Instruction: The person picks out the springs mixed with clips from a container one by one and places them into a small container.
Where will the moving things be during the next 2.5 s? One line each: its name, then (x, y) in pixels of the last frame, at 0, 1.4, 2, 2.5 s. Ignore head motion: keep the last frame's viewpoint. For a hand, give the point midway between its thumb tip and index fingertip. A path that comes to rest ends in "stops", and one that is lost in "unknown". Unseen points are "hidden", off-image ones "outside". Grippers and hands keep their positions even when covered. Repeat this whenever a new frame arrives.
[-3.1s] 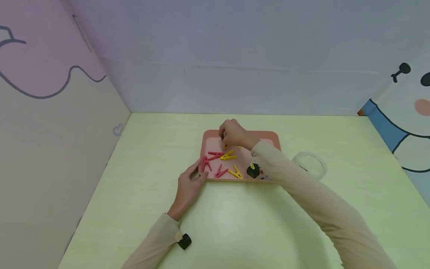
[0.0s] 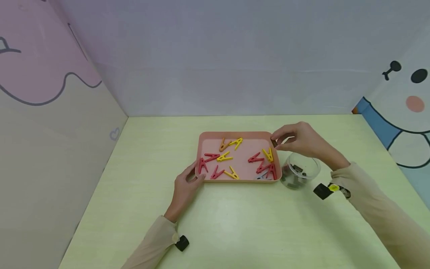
small dark spring: (274, 142) (301, 159) (300, 164) hidden
right hand: (273, 144) (301, 161) (301, 166) (305, 162)

